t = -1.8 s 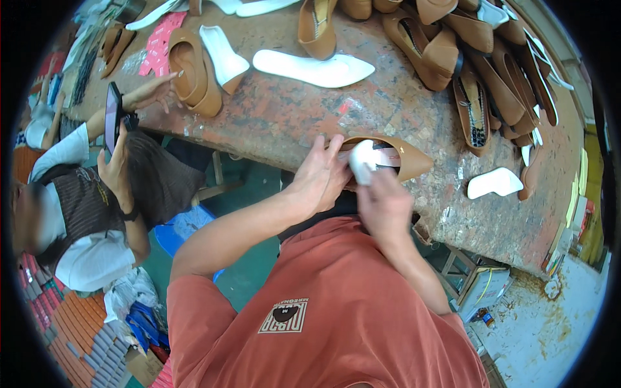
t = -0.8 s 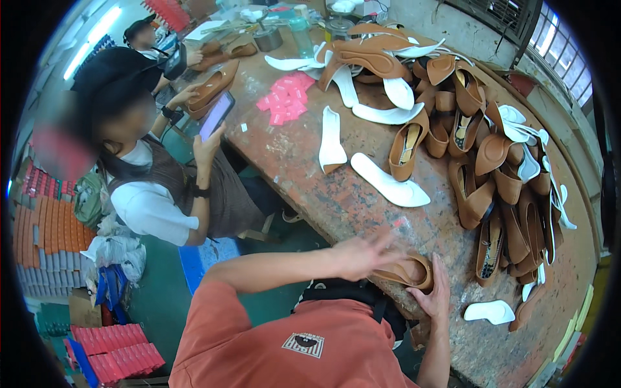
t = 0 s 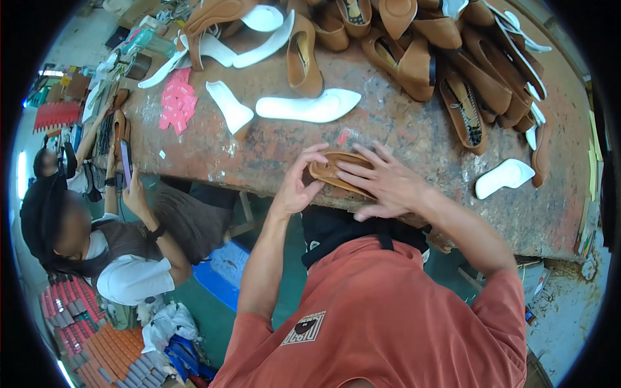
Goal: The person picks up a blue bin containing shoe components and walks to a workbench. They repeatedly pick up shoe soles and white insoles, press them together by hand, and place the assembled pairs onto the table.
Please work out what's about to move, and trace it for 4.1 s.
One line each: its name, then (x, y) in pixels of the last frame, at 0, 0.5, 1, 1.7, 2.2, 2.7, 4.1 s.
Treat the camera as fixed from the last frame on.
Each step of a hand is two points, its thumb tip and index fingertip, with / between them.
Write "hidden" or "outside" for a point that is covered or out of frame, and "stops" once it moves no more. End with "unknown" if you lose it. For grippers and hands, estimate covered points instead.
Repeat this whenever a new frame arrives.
tan pointed flat shoe: (347, 173) (353, 178) (112, 107) (128, 89) hidden hidden hidden
tan insole with white underside: (340, 172) (354, 175) hidden hidden hidden hidden hidden
tan pointed flat shoe: (304, 56) (304, 56) (304, 56) (310, 96) (363, 185) (376, 180) (385, 176)
tan insole with white underside: (309, 106) (309, 106) (311, 105) (412, 171) (370, 181) (353, 184) (377, 173)
left hand: (321, 186)/(324, 162) (334, 182)/(333, 158) (165, 110)/(144, 110) (321, 128)/(314, 126) (343, 204)/(336, 180) (330, 202)/(326, 169) (338, 202)/(361, 184)
right hand: (360, 214)/(339, 171) (379, 210)/(372, 174) (300, 127)/(289, 105) (411, 188)/(425, 166) (380, 192)/(372, 181) (352, 193)/(340, 181) (377, 191)/(378, 175)

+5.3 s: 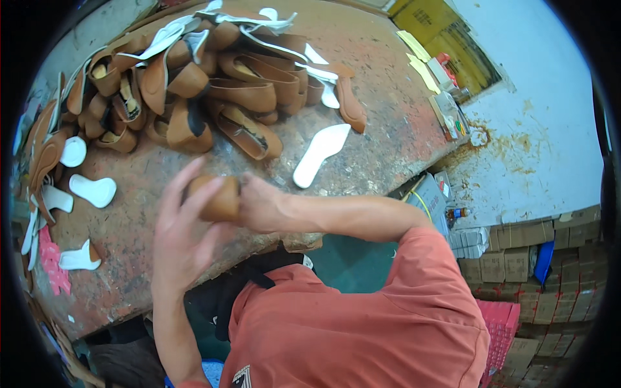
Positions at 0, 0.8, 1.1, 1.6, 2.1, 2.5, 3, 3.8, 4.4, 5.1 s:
tan pointed flat shoe: (215, 198) (192, 233) (181, 240) hidden hidden hidden hidden hidden hidden hidden
tan pointed flat shoe: (116, 139) (116, 139) (116, 139) (116, 139) (123, 189) (195, 241) (209, 238) (206, 238) (210, 230) (210, 236)
tan insole with white underside: (93, 189) (93, 189) (93, 189) (105, 200) (211, 222) (220, 202) (197, 251) (206, 237) (207, 234) (212, 235)
left hand: (213, 225)/(215, 176) (175, 262)/(159, 246) (179, 258)/(165, 248) unknown
right hand: (247, 216)/(249, 216) (194, 274)/(165, 251) (184, 236)/(167, 217) (133, 198)/(122, 194) (226, 232)/(224, 213) (239, 213)/(236, 191) (203, 257)/(192, 256) (222, 237)/(202, 217) (229, 239)/(219, 226) (244, 238)/(221, 191)

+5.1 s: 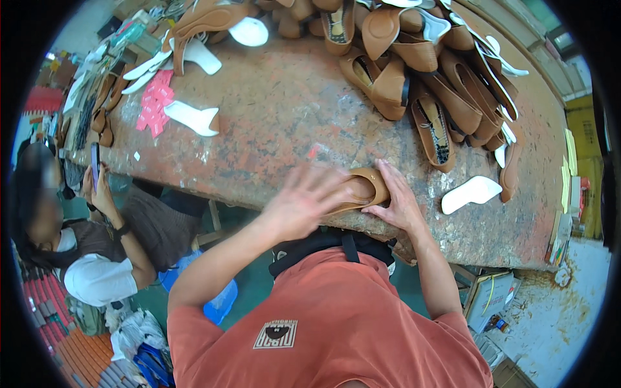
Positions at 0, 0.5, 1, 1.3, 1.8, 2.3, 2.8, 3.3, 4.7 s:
tan pointed flat shoe: (353, 191) (393, 181) (328, 185) (304, 164) (111, 67) (111, 67) hidden hidden hidden
tan insole with white underside: (351, 191) (333, 181) (313, 171) (301, 165) hidden hidden hidden hidden hidden
tan pointed flat shoe: hidden hidden hidden (304, 7) (297, 10) (291, 14) (286, 152) (338, 195) (333, 192)
tan insole with white underside: outside outside outside outside outside (363, 127) (359, 152) (387, 179) (333, 193)
left hand: (314, 215)/(343, 187) (378, 205)/(413, 177) (290, 189)/(289, 166) (276, 172)/(265, 158) (208, 59)/(193, 50) (340, 19)/outside (273, 195)/(266, 189) (299, 214)/(298, 205) (297, 223)/(296, 200)
right hand: (366, 212)/(380, 160) (393, 209)/(389, 193) (292, 210)/(279, 173) (351, 198)/(348, 162) (288, 7)/outside (395, 173)/(390, 146) (355, 167)/(369, 154) (385, 197)/(403, 173) (350, 201)/(347, 174)

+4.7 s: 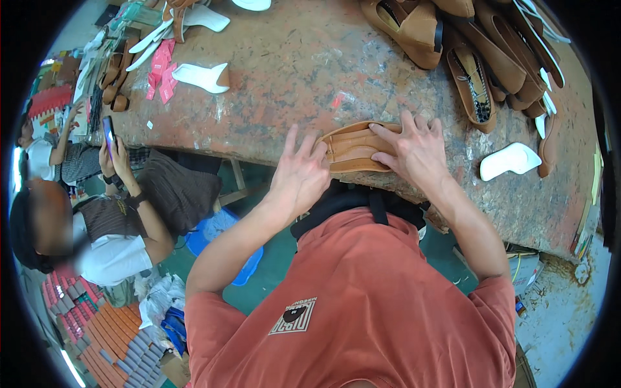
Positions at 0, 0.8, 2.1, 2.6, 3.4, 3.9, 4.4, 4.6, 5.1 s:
tan pointed flat shoe: (361, 147) (387, 143) (441, 132) (348, 135) (321, 118) (182, 74) stops
tan insole with white underside: (361, 148) (376, 140) hidden (334, 132) (315, 118) (179, 72) stops
tan pointed flat shoe: (472, 87) (472, 87) (472, 87) (472, 87) (472, 87) (472, 87) (371, 147) (391, 146) (384, 144)
tan insole with white underside: (510, 160) (510, 160) (510, 160) (510, 160) (510, 160) (494, 158) (434, 149) (375, 146) (368, 150)
left hand: (321, 181)/(320, 156) (335, 178)/(375, 163) (415, 154)/(469, 127) (324, 147)/(320, 124) (290, 132)/(279, 115) (470, 127)/(462, 100) (337, 172)/(336, 157) (339, 169)/(337, 138) (338, 172)/(337, 144)
right hand: (380, 158)/(377, 128) (381, 169)/(380, 147) (425, 168)/(427, 154) (332, 173)/(317, 127) (354, 164)/(339, 128) (501, 162)/(507, 146) (438, 174)/(451, 157) (390, 162)/(382, 147) (364, 163)/(351, 153)

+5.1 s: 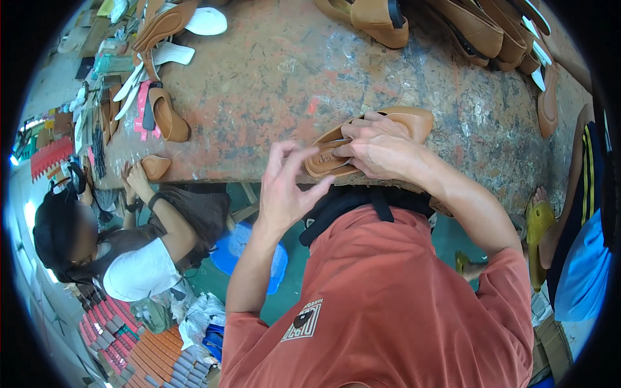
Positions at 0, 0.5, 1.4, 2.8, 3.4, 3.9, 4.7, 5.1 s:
tan pointed flat shoe: (369, 141) (366, 147) (370, 142) (198, 103) (179, 101) (179, 101) hidden hidden
tan insole with white underside: (354, 150) (372, 143) (382, 140) (194, 107) (174, 104) (174, 104) hidden hidden
tan pointed flat shoe: (378, 19) (378, 19) (378, 19) (378, 19) (357, 79) (310, 127) (367, 142) (363, 141)
tan insole with white underside: (548, 105) (548, 105) (548, 105) hidden (474, 130) (404, 160) (347, 152) (342, 156)
tan pointed flat shoe: (337, 8) (337, 8) (337, 8) (337, 8) (310, 28) (317, 62) (286, 11) (286, 11)
tan pointed flat shoe: outside outside outside outside (403, 10) (367, 32) stops
left hand: (328, 179)/(319, 152) (330, 180)/(331, 164) (360, 179)/(391, 148) (208, 142)/(188, 141) (346, 133)/(335, 127) (292, 191)/(273, 192) (319, 171)/(311, 144) (320, 181)/(312, 147)
right hand: (355, 163)/(340, 155) (386, 145)/(395, 137) (402, 166)/(407, 97) (550, 81)/(553, 81) (462, 146)/(484, 139) (414, 182)/(427, 159) (361, 158)/(354, 150) (346, 166)/(335, 162)

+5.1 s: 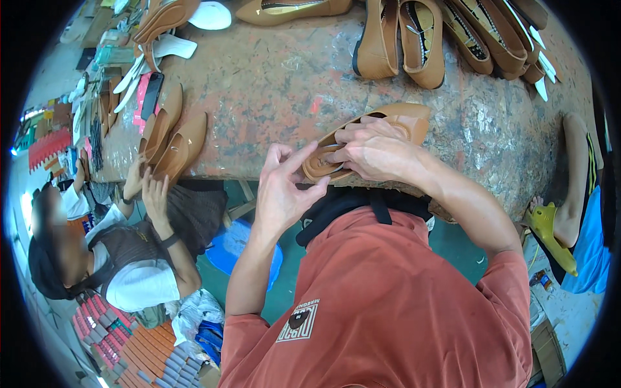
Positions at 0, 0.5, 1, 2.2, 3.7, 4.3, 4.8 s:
tan pointed flat shoe: (367, 142) (368, 145) (370, 138) (456, 109) (169, 88) stops
tan insole with white underside: (344, 155) (376, 139) (376, 134) hidden (166, 87) stops
tan pointed flat shoe: (376, 39) (376, 39) (376, 39) (376, 39) (386, 21) (349, 92) (342, 98)
tan insole with white underside: hidden hidden hidden hidden (571, 107) (389, 148) (403, 64)
tan insole with white underside: hidden hidden hidden hidden (571, 90) (467, 130) (425, 197)
tan insole with white underside: hidden hidden hidden hidden (566, 81) (556, 176) (556, 176)
tan insole with white underside: hidden hidden hidden hidden (556, 61) (560, 158) (560, 158)
left hand: (321, 180)/(314, 146) (328, 182)/(325, 166) (357, 174)/(363, 143) (432, 137)/(478, 96) (397, 81)/(378, 51) (349, 161)/(336, 124) (425, 153)/(417, 133)
right hand: (347, 166)/(336, 161) (409, 137)/(409, 122) (383, 142)/(393, 136) (420, 133)/(403, 110) (577, 121)/(583, 114) (368, 177)/(364, 152) (421, 72)/(436, 42)

